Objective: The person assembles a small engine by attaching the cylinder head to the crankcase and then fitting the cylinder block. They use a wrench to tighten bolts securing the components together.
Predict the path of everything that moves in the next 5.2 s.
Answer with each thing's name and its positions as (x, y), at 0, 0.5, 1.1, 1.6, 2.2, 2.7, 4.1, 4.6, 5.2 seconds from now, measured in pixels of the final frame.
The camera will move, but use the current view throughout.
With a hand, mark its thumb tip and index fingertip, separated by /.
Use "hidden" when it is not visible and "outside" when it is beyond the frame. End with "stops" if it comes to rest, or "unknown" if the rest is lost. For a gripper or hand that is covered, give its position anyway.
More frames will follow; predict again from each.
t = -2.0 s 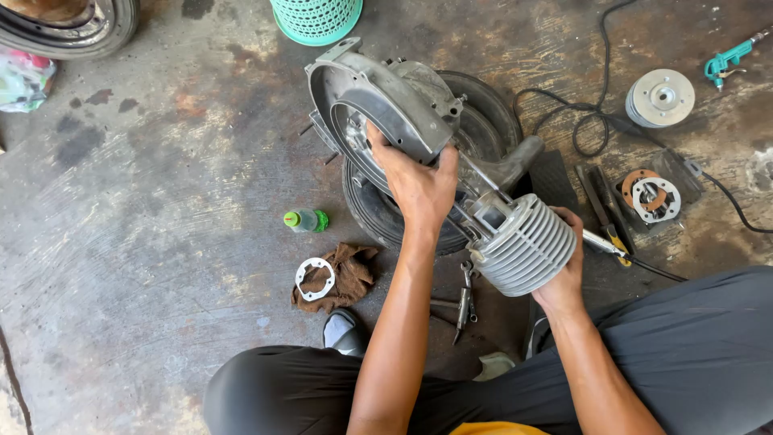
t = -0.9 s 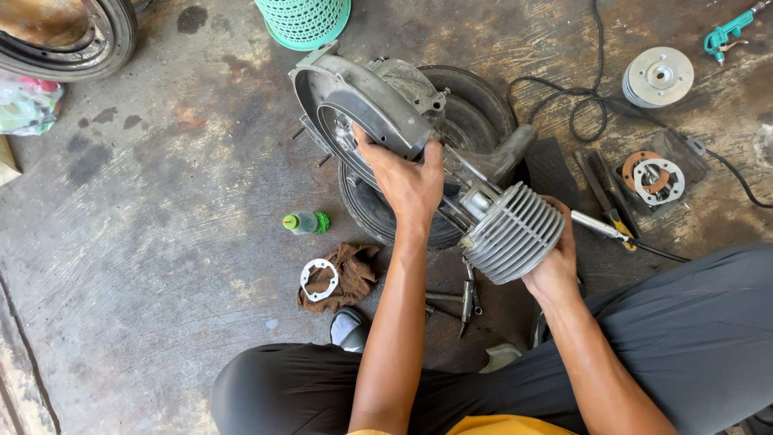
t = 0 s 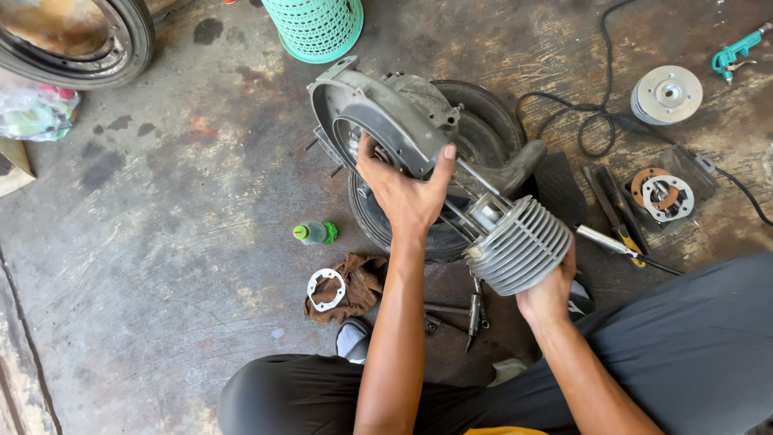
grey metal engine crankcase: (396, 129) (383, 133) (383, 136) (393, 146) (393, 159) (388, 162) (404, 160) stops
finned silver cylinder block: (517, 245) (507, 243) (505, 243) (543, 219) (551, 166) (548, 169) (532, 168) (513, 167) (501, 166)
left hand: (453, 152)/(377, 135) (439, 154)/(370, 140) (308, 98)/(299, 93) (311, 130)/(327, 137) (307, 186)/(264, 163) (420, 168)/(414, 150) (418, 159)/(427, 139) stops
right hand: (539, 234)/(546, 216) (554, 263)/(556, 209) (553, 259)/(532, 215) (591, 215)/(554, 189) (593, 159)/(564, 144) (587, 166)/(559, 150) (564, 166)/(543, 150) (535, 164)/(522, 128) (519, 165)/(513, 124)

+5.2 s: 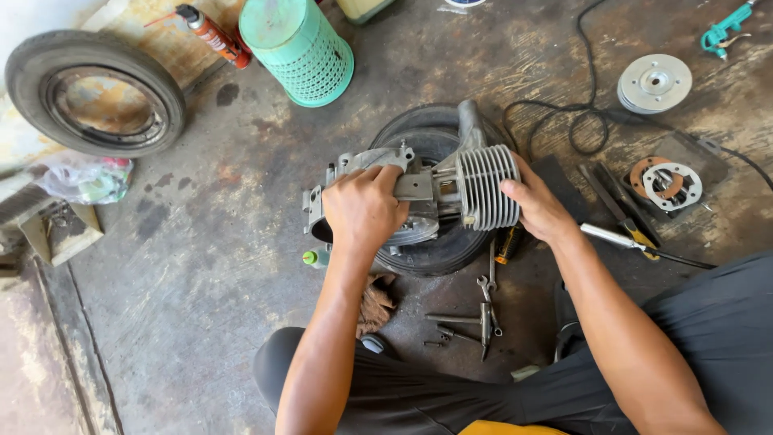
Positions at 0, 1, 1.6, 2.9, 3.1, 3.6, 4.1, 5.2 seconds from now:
finned silver cylinder block: (487, 187) (481, 186) (465, 195) (463, 185) (466, 183) (453, 184) (444, 181) (446, 179)
left hand: (393, 191)/(397, 174) (395, 191)/(398, 174) (397, 194)/(398, 177) (325, 206)/(325, 214) (318, 206)/(317, 208) (317, 194)/(322, 197) (313, 187)/(318, 193) (313, 185)/(319, 196)
right hand: (500, 185)/(496, 145) (501, 195)/(494, 145) (495, 203)/(489, 168) (488, 201)/(476, 171) (491, 198)/(479, 176) (477, 193)/(472, 164) (469, 183)/(470, 153) (471, 181)/(467, 153)

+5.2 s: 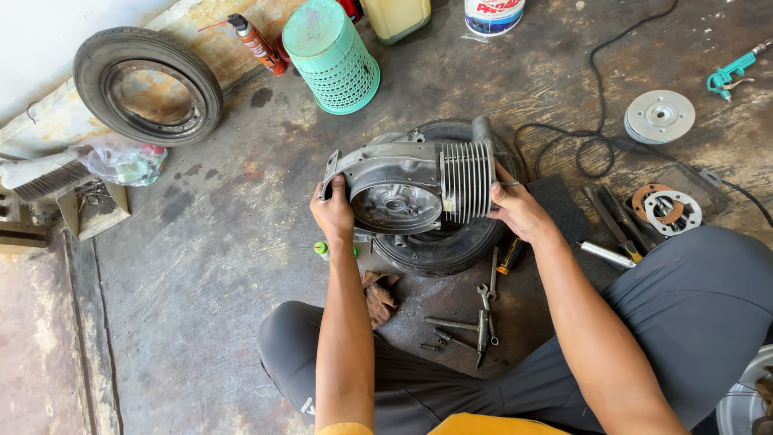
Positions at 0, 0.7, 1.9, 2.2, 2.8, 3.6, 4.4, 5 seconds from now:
finned silver cylinder block: (466, 181) (471, 185) (479, 188) (457, 198) (464, 202) (472, 207) (512, 216) (585, 202)
left hand: (341, 171)/(344, 182) (346, 173)/(349, 184) (347, 178)/(346, 188) (332, 159)/(334, 164) (365, 153)/(373, 141) (361, 159)/(370, 166) (358, 155)/(367, 162) (365, 143)/(365, 149)
right hand: (491, 183)/(489, 159) (487, 169)/(497, 158) (492, 177)/(501, 160) (490, 204)/(489, 171) (479, 187)/(490, 167) (479, 195)/(483, 177) (536, 201)/(533, 190) (624, 187)/(604, 180)

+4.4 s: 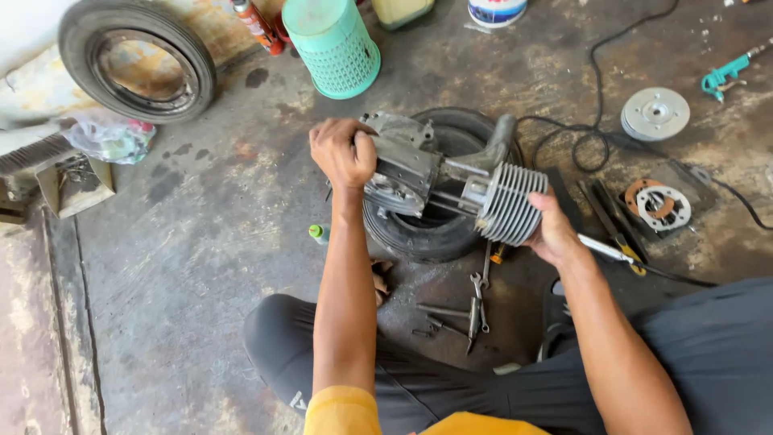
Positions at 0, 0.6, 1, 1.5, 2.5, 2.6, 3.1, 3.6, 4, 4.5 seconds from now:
finned silver cylinder block: (508, 204) (581, 189) (574, 172) (550, 157) (576, 213) (567, 214) (541, 214) (536, 212) stops
left hand: (363, 135)/(372, 143) (372, 122)/(370, 129) (368, 137)/(361, 120) (371, 153)/(364, 138) (367, 122)/(369, 141) (364, 122)/(368, 140) (363, 121)/(368, 140) (367, 122)/(373, 143) (372, 125)/(374, 143) (394, 122)/(400, 125)
right hand: (533, 189)/(528, 180) (621, 175)/(599, 169) (635, 168)/(581, 146) (620, 153)/(556, 119) (628, 203)/(590, 193) (613, 199)/(574, 196) (579, 206)/(546, 198) (573, 207)/(540, 193) stops

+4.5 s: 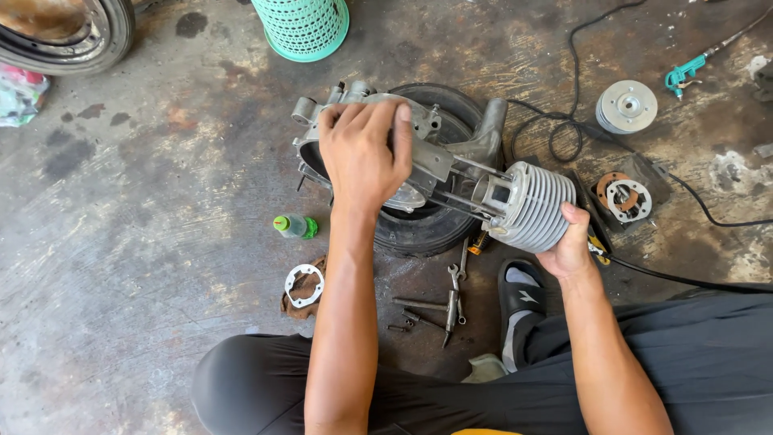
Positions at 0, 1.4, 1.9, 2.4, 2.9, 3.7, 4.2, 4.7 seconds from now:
grey metal engine crankcase: (393, 147) (390, 146) (403, 147) (417, 143) (430, 142) (429, 139) (401, 146) (382, 153)
finned silver cylinder block: (530, 207) (526, 206) (518, 203) (506, 201) (493, 197) (487, 188) (485, 191) (458, 198)
left hand: (403, 109)/(406, 111) (411, 106)/(400, 129) (416, 109)/(406, 135) (419, 112)/(411, 136) (424, 115)/(418, 139) (402, 116)/(395, 94) (328, 135)/(332, 116) (307, 160)/(318, 150)
right hand: (575, 203)/(538, 187) (568, 194)/(528, 190) (553, 193)/(516, 188) (529, 197)/(518, 176) (507, 189)/(512, 163) (505, 174)/(505, 151) (509, 190)/(504, 160) (486, 208)/(486, 167)

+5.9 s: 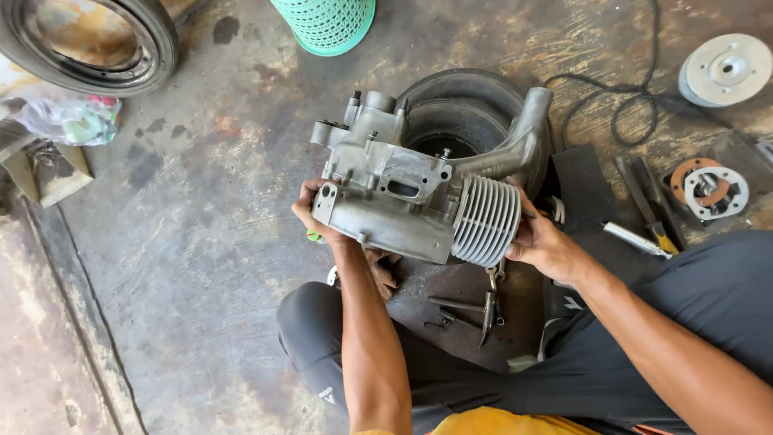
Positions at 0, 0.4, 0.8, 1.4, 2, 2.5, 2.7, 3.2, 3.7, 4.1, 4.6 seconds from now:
grey metal engine crankcase: (396, 191) (392, 172) (387, 157) (404, 193) (395, 184) (379, 203) (386, 211) (404, 180) (388, 180) (410, 181) (410, 181)
finned silver cylinder block: (486, 220) (483, 212) (477, 191) (474, 174) (473, 172) (460, 198) (471, 176) (482, 148) (506, 175) stops
left hand: (304, 194)/(327, 189) (301, 175)/(320, 178) (278, 152)/(306, 135) (445, 157)/(413, 136) (447, 135)/(404, 88) (406, 165)/(359, 126) (420, 178)/(361, 145) (443, 124)/(404, 100) (463, 121)/(463, 94) (495, 136)/(480, 100) (678, 120)/(650, 98)
right hand: (500, 251)/(509, 179) (503, 238)/(513, 177) (501, 200)/(513, 159) (529, 162)/(532, 139) (551, 143)/(562, 110) (486, 158)/(502, 144) (489, 127)/(501, 114) (509, 95)/(511, 96) (511, 144)/(527, 94) (598, 136)/(607, 83) (700, 123)/(696, 127)

